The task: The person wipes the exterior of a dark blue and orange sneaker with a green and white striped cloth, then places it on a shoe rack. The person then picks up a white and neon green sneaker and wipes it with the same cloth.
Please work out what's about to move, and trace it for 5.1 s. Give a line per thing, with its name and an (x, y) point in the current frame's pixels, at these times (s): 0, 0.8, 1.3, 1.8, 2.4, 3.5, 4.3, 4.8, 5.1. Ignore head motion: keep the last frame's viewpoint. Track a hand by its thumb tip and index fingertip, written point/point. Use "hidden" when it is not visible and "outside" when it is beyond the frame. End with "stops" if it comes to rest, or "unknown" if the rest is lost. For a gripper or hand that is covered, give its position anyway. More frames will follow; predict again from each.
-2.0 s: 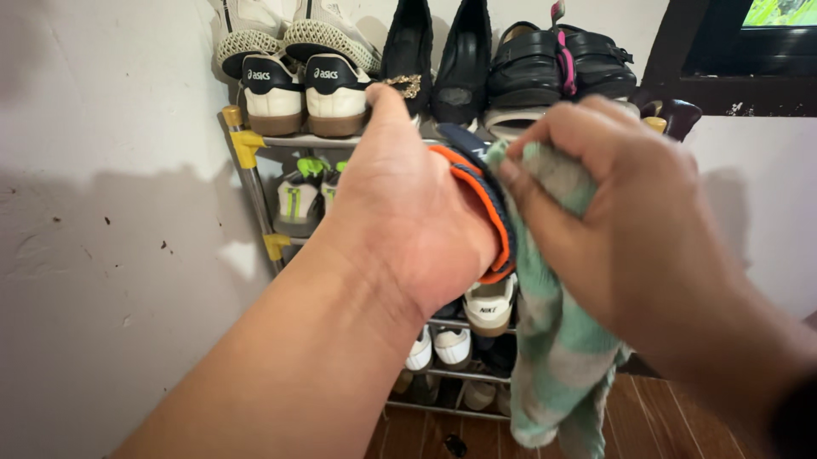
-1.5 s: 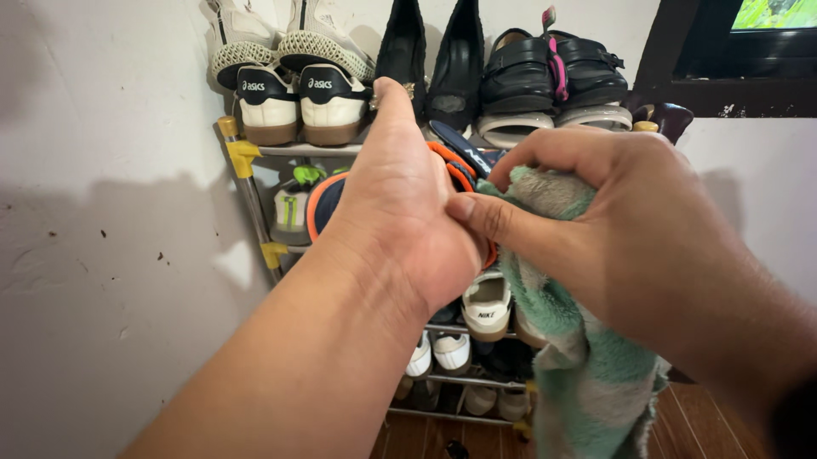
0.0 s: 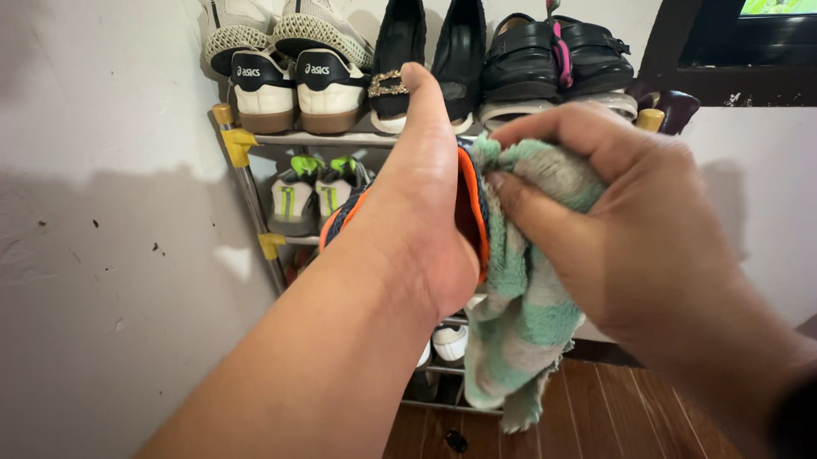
dark blue and orange sneaker: (475, 204) (501, 231) (517, 233) (515, 236) (455, 176) (508, 222) (497, 212) (526, 216) (510, 209)
green and white striped cloth: (526, 280) (550, 283) (572, 297) (577, 293) (535, 316) (617, 280) (601, 281) (583, 260) (552, 285)
left hand: (406, 56)/(538, 129) (432, 50)/(560, 135) (453, 70)/(549, 166) (443, 72)/(552, 154) (358, 88)/(465, 102) (507, 168)/(484, 189) (485, 126)/(480, 150) (454, 147)/(496, 156) (425, 150)/(455, 155)
right hand: (499, 187)/(492, 150) (509, 142)/(518, 126) (517, 147)/(528, 124) (504, 153)/(511, 144) (489, 219)/(492, 198) (583, 180)/(587, 160) (590, 170)/(589, 157) (601, 135)/(617, 129) (546, 178)/(558, 170)

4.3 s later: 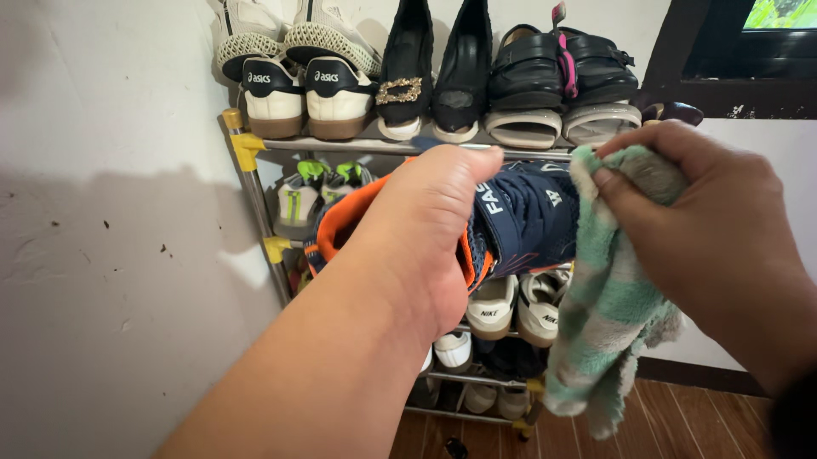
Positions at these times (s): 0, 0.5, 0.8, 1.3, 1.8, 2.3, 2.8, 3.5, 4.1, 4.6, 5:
dark blue and orange sneaker: (504, 223) (532, 228) (516, 221) (532, 232) (524, 237) (515, 217) (527, 234) (514, 211) (540, 224) (500, 247) (461, 284)
green and white striped cloth: (606, 293) (590, 272) (558, 296) (596, 276) (662, 305) (598, 287) (658, 306) (597, 303) (629, 294) (571, 322) (611, 382)
left hand: (493, 140)/(487, 162) (461, 159)/(503, 168) (433, 161)/(463, 167) (478, 149)/(537, 160) (512, 150)/(535, 191) (474, 139)/(503, 174) (546, 157)/(551, 196) (496, 131)/(523, 159) (548, 157)/(553, 214) (457, 180)/(501, 197) (446, 204)/(448, 238)
right hand: (596, 183)/(595, 170) (607, 150)/(623, 145) (553, 191)/(565, 183) (616, 138)/(636, 134) (614, 177)/(618, 166) (638, 156)/(642, 157) (596, 189)/(594, 182) (646, 177)/(661, 142) (617, 167)/(616, 167) (629, 182)/(604, 194) (562, 269)/(557, 290)

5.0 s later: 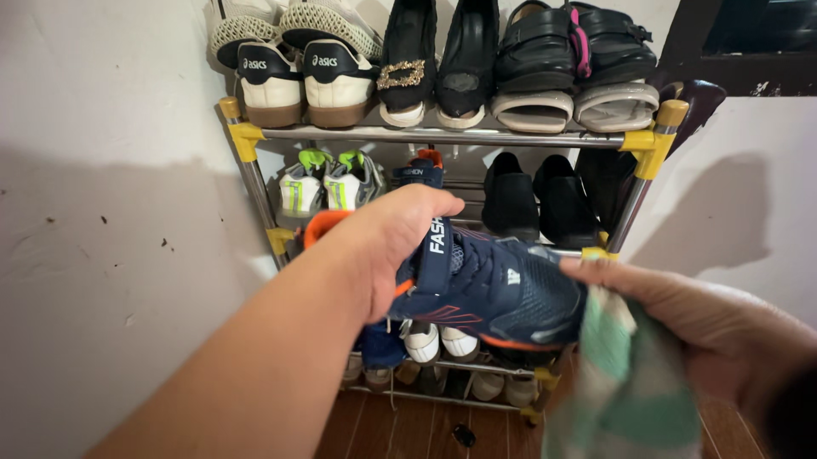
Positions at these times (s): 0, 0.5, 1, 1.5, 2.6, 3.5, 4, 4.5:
dark blue and orange sneaker: (470, 280) (499, 258) (547, 231) (588, 209) (588, 209) (588, 209) (588, 209) hidden
green and white striped cloth: (623, 382) (592, 385) (536, 363) (541, 327) (478, 308) (473, 329) (506, 344) (570, 328)
white, grey and neon green sneaker: (351, 182) (351, 182) (351, 182) (351, 182) (396, 186) (363, 193) (408, 257) (514, 206)
left hand: (455, 199)/(457, 234) (438, 197)/(446, 209) (498, 271)/(501, 252) (520, 271)/(520, 261) (383, 197)/(380, 182) (348, 194)/(339, 173) (391, 262)/(381, 230) (435, 277)/(454, 263)
right hand: (574, 266)/(568, 287) (587, 285)/(585, 309) (598, 281)/(590, 302) (594, 256)/(584, 274) (516, 211)/(507, 219) (497, 231)/(487, 234) (536, 256)/(520, 263) (600, 176)/(567, 209)

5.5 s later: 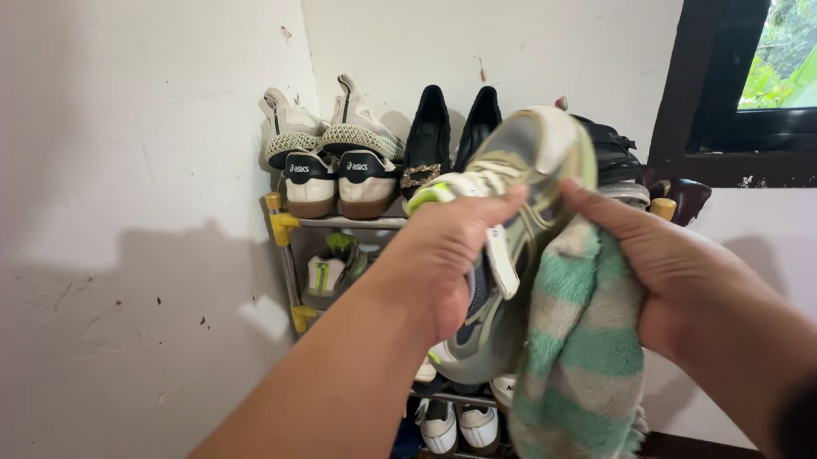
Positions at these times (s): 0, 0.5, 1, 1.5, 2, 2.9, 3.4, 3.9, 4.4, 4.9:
green and white striped cloth: (581, 344) (585, 304) (573, 316) (596, 302) (631, 306) (626, 276) (567, 316) (640, 299) (628, 322) (593, 330)
white, grey and neon green sneaker: (511, 242) (505, 259) (492, 278) (482, 289) (487, 296) (476, 287) (451, 285) (474, 298) (469, 322) (488, 301)
left hand: (519, 187)/(527, 203) (481, 177)/(489, 180) (475, 170)/(493, 175) (467, 161)/(491, 171) (475, 196)/(503, 210) (425, 162)/(465, 173) (398, 161)/(442, 169) (421, 161)/(451, 167) (441, 184)/(476, 200) (405, 152)/(440, 152)
right hand: (570, 183)/(557, 209) (590, 189)/(585, 185) (565, 217)/(586, 195) (568, 183)/(580, 169) (587, 159)/(584, 150) (578, 125)/(573, 119) (544, 198)/(544, 188) (610, 138)/(601, 125) (589, 187)/(586, 176) (542, 185)/(570, 175)

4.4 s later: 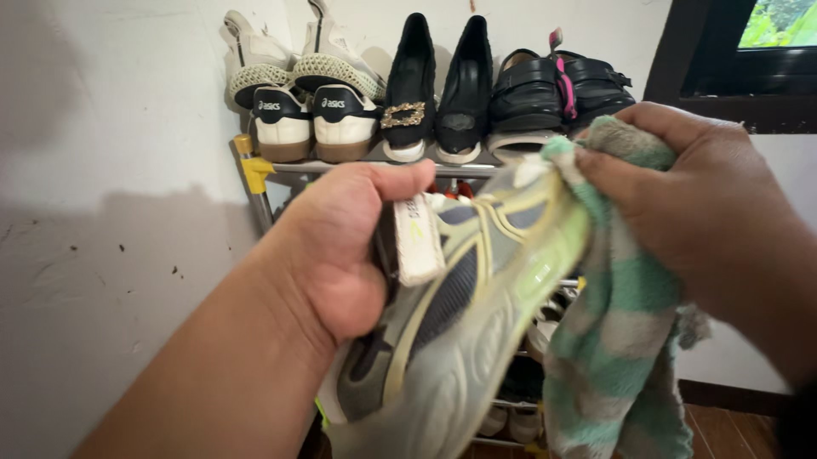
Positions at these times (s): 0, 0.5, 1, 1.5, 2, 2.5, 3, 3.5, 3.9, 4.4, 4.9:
green and white striped cloth: (619, 300) (584, 307) (574, 297) (546, 312) (565, 284) (549, 318) (580, 323) (608, 298) (566, 324) (609, 296) (558, 335)
white, grey and neon green sneaker: (460, 300) (479, 281) (473, 246) (447, 225) (461, 237) (447, 243) (478, 271) (490, 278) (473, 253) (487, 283) (463, 264)
left hand: (430, 163)/(466, 179) (393, 132)/(430, 132) (400, 101)/(453, 105) (378, 87)/(440, 85) (376, 103)/(435, 110) (372, 115)/(423, 123) (403, 133)/(454, 142) (454, 112)/(497, 132) (404, 100)/(455, 108) (443, 112)/(500, 135) (411, 105)/(459, 114)
right hand: (580, 165)/(577, 155) (533, 163)/(561, 152) (549, 167)/(574, 153) (505, 215)/(523, 201) (531, 147)/(540, 143) (510, 209)/(520, 199) (532, 183)/(554, 177) (592, 153)/(605, 155) (538, 192)/(556, 188) (587, 146)/(599, 149) (539, 200)/(561, 191)

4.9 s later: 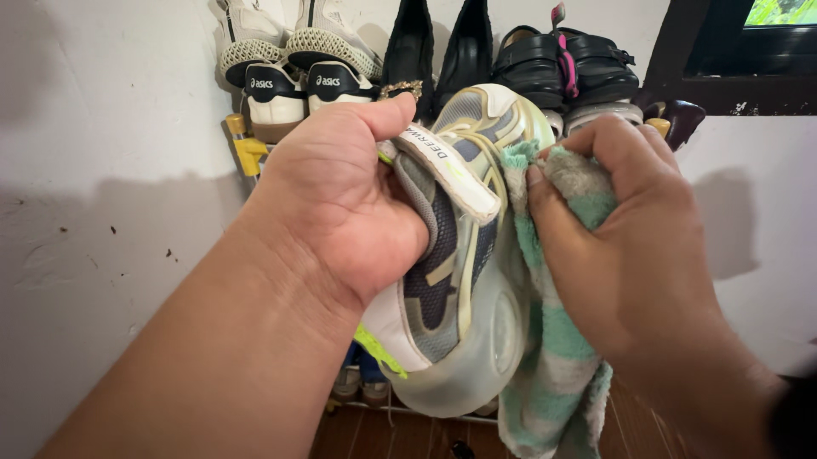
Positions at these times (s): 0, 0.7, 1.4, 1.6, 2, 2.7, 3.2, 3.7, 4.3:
green and white striped cloth: (555, 319) (599, 289) (598, 300) (600, 296) (587, 303) (569, 316) (592, 317) (562, 313) (568, 312)
white, grey and neon green sneaker: (460, 249) (493, 232) (498, 269) (498, 258) (495, 241) (499, 247) (503, 248) (496, 244) (500, 225)
left hand: (406, 83)/(455, 94) (475, 96)/(514, 128) (434, 118)/(478, 146) (418, 118)/(464, 143) (451, 136)/(485, 160) (492, 142)/(516, 163) (488, 143)/(515, 164) (452, 120)/(494, 147) (447, 106)/(495, 125)
right hand: (537, 182)/(560, 173) (592, 136)/(596, 144) (573, 154)/(590, 156) (572, 152)/(594, 153) (561, 158)/(578, 155) (528, 184)/(550, 167) (545, 184)/(559, 155) (532, 177)/(549, 163) (531, 170)/(536, 159)

